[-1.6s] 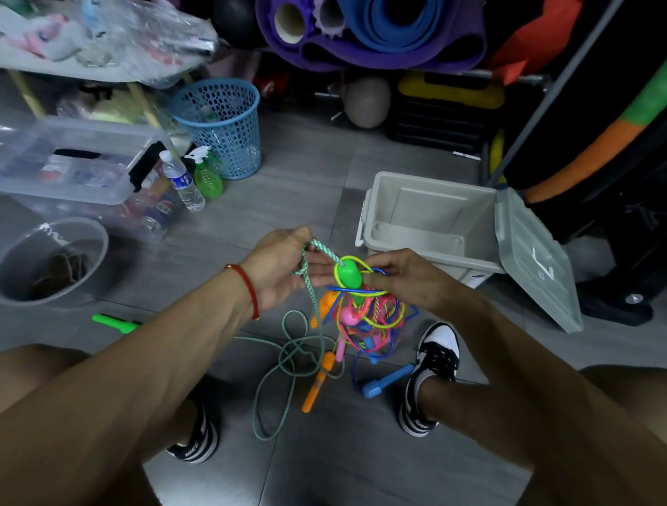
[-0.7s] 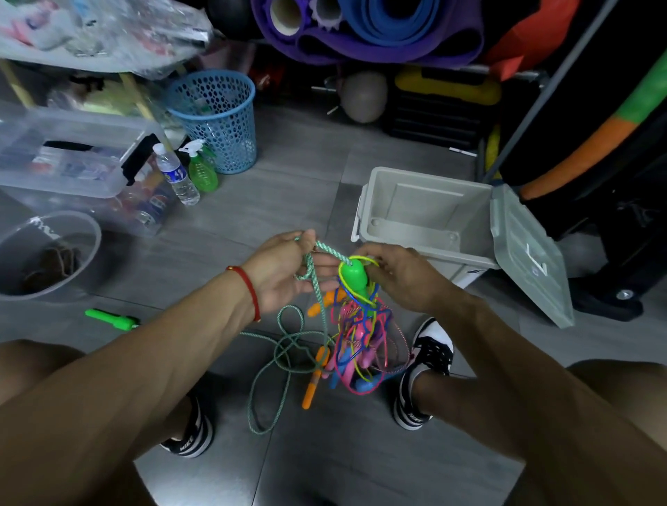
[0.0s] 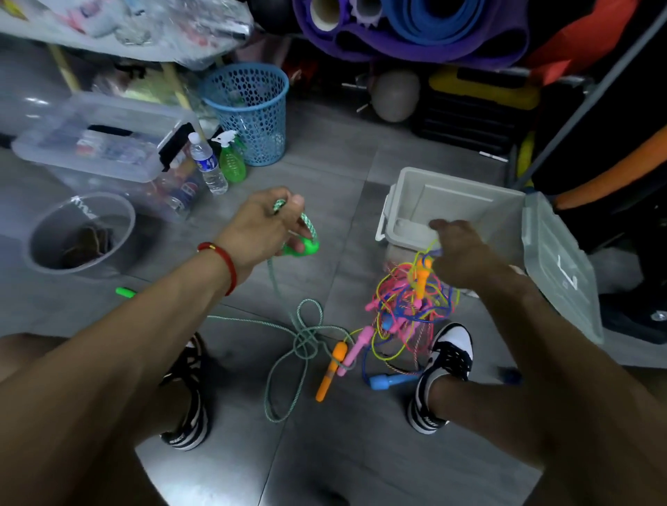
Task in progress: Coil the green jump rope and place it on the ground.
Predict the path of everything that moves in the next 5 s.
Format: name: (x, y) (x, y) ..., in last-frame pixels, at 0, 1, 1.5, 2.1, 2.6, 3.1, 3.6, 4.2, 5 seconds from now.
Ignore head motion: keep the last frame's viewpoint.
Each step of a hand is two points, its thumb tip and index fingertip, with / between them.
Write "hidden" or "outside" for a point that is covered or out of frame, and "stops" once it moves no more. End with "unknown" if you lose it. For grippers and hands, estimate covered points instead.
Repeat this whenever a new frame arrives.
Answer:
green jump rope: (302, 240) (180, 310) (182, 285) (185, 257) (309, 241) (341, 239) (328, 228) (292, 175) (248, 183)
left hand: (301, 195)/(301, 212) (154, 318)/(167, 308) unknown
right hand: (431, 262)/(429, 226) (257, 269)/(265, 286) unknown

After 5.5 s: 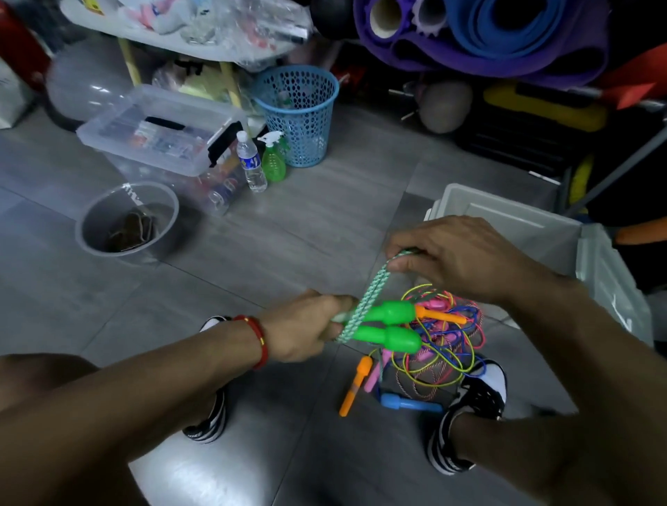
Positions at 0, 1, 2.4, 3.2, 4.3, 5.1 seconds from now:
green jump rope: (373, 323) (305, 227) (420, 376) (353, 253) (357, 253) (363, 306)
left hand: (338, 326)/(360, 314) (286, 242)/(281, 223) (379, 365)/(385, 340) (328, 271)/(342, 246) (361, 283)/(361, 267) (344, 322)/(347, 290)
right hand: (387, 260)/(396, 254) (335, 287)/(332, 318) (393, 299)/(395, 301) (367, 281)/(359, 313) (358, 265)/(352, 291) (367, 304)/(375, 284)

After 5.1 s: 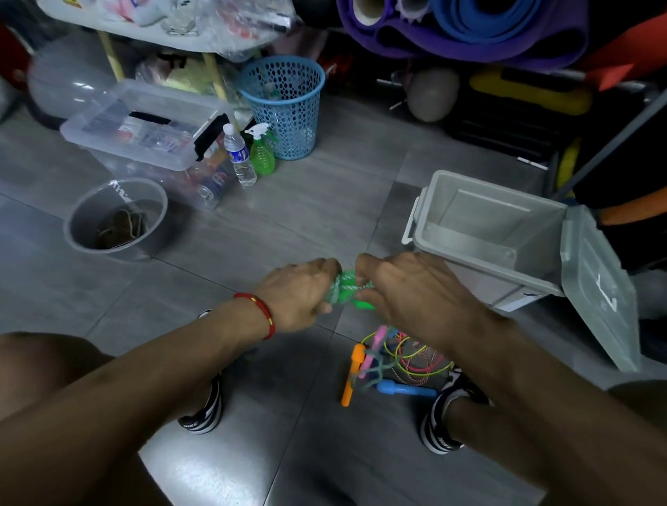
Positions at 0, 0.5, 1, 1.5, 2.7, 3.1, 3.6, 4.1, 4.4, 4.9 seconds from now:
green jump rope: (347, 289) (383, 318) (334, 238) (315, 228) (344, 265) (323, 248) (376, 229) (351, 243) (334, 222) (346, 211)
left hand: (330, 306)/(333, 275) (381, 340)/(383, 273) (345, 263)/(337, 242) (321, 250)/(308, 211) (348, 292)/(355, 248) (333, 257)/(329, 241) (344, 264)/(351, 215) (353, 252)/(368, 252) (344, 234)/(337, 228) (334, 253)/(328, 197)
right hand: (350, 285)/(358, 266) (376, 282)/(390, 278) (349, 270)/(346, 288) (352, 279)/(336, 296) (363, 279)/(359, 289) (343, 278)/(342, 307) (358, 213)/(376, 258) (355, 244)/(358, 283) (350, 231)/(345, 254) (329, 215)/(363, 265)

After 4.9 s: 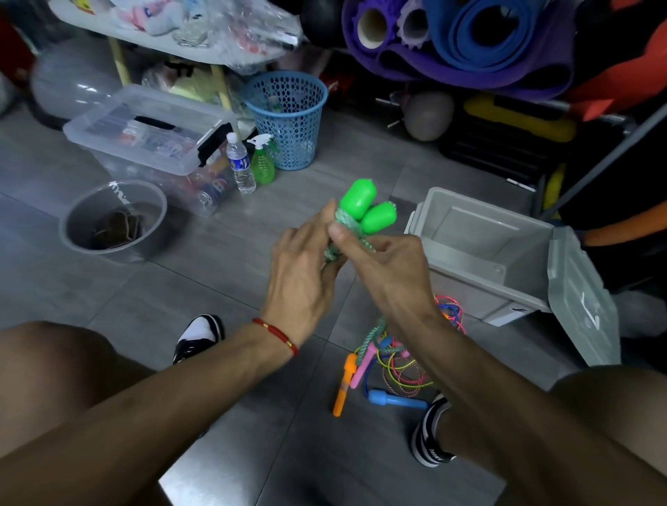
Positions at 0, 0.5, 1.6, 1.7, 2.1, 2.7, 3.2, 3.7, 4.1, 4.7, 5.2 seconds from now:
green jump rope: (351, 221) (333, 241) (355, 310) (343, 327) (319, 350) (299, 324) (287, 324) (332, 361) (353, 359) (357, 279) (348, 264)
left hand: (337, 261)/(334, 207) (341, 261)/(345, 252) (364, 328)/(348, 302) (346, 339)/(348, 307) (315, 364)/(337, 337) (297, 342)/(313, 316) (286, 338)/(299, 316) (322, 379)/(350, 350) (338, 370)/(360, 345) (357, 308)/(343, 287) (346, 293)/(335, 249)
right hand: (336, 224)/(366, 272) (335, 241)/(334, 259) (351, 304)/(374, 289) (374, 294)/(394, 290) (424, 279)/(420, 281) (448, 280)/(437, 269) (461, 286)/(444, 276) (443, 283)/(441, 285) (360, 330)/(340, 327) (367, 309)/(356, 329) (358, 298)/(349, 317)

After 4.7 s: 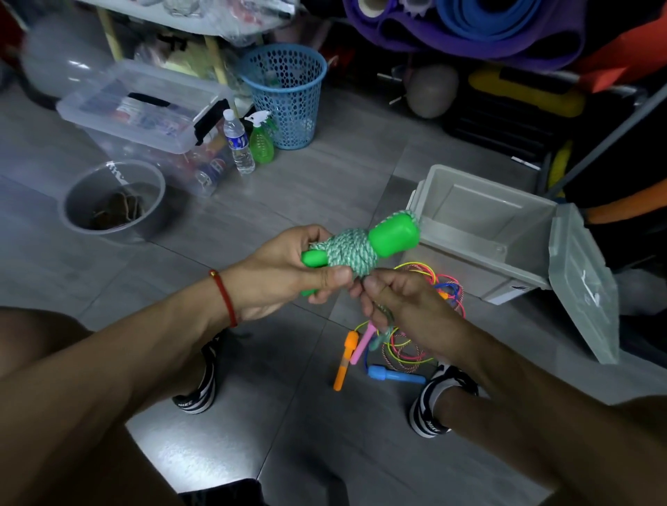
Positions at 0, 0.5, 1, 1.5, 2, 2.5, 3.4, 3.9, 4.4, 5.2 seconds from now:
green jump rope: (354, 250) (346, 237) (379, 233) (353, 247) (354, 263) (362, 264) (348, 246) (340, 248) (344, 256) (349, 268)
left hand: (353, 278)/(340, 259) (345, 266)/(333, 223) (365, 259)/(372, 217) (353, 273)/(350, 266) (354, 279)/(342, 249) (348, 268)/(343, 227) (358, 243)/(355, 211) (353, 249)/(356, 227) (360, 257)/(361, 238) (371, 267)/(371, 245)
right hand: (365, 282)/(354, 300) (356, 271)/(347, 289) (365, 238)/(364, 270) (352, 260)/(366, 289) (364, 279)/(375, 275) (364, 254)/(375, 249) (373, 238)/(379, 233) (367, 248)/(370, 233) (369, 250)/(377, 247) (378, 257)/(378, 253)

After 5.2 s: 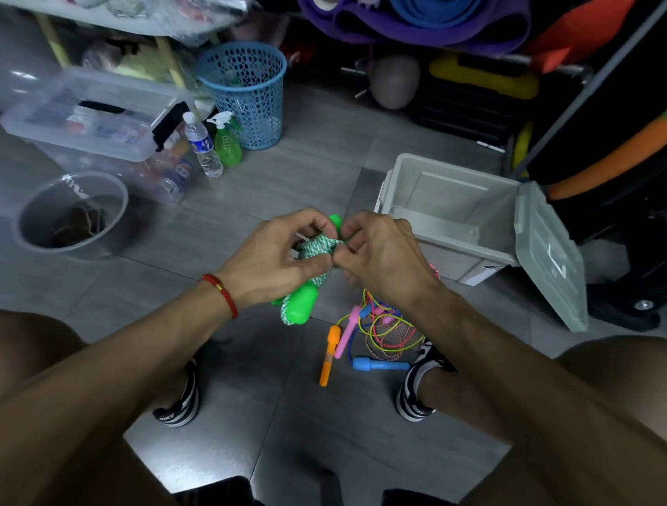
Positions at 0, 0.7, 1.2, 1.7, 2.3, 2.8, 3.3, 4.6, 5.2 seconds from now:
green jump rope: (314, 261) (312, 263) (320, 252) (317, 237) (328, 243) (317, 252) (323, 231) (374, 190) (542, 210)
left hand: (334, 258)/(333, 236) (328, 260)/(332, 242) (325, 242)/(331, 225) (323, 222)/(330, 208) (340, 229)/(345, 218) (327, 234)/(335, 222) (326, 213)/(344, 198) (390, 237)/(370, 167) (521, 239)/(567, 170)
right hand: (342, 248)/(342, 244) (337, 259)/(344, 259) (353, 228)/(352, 234) (350, 219)/(352, 219) (366, 212)/(366, 216) (349, 249)/(346, 234) (370, 209)/(370, 213) (409, 173)/(432, 146) (544, 224)/(529, 182)

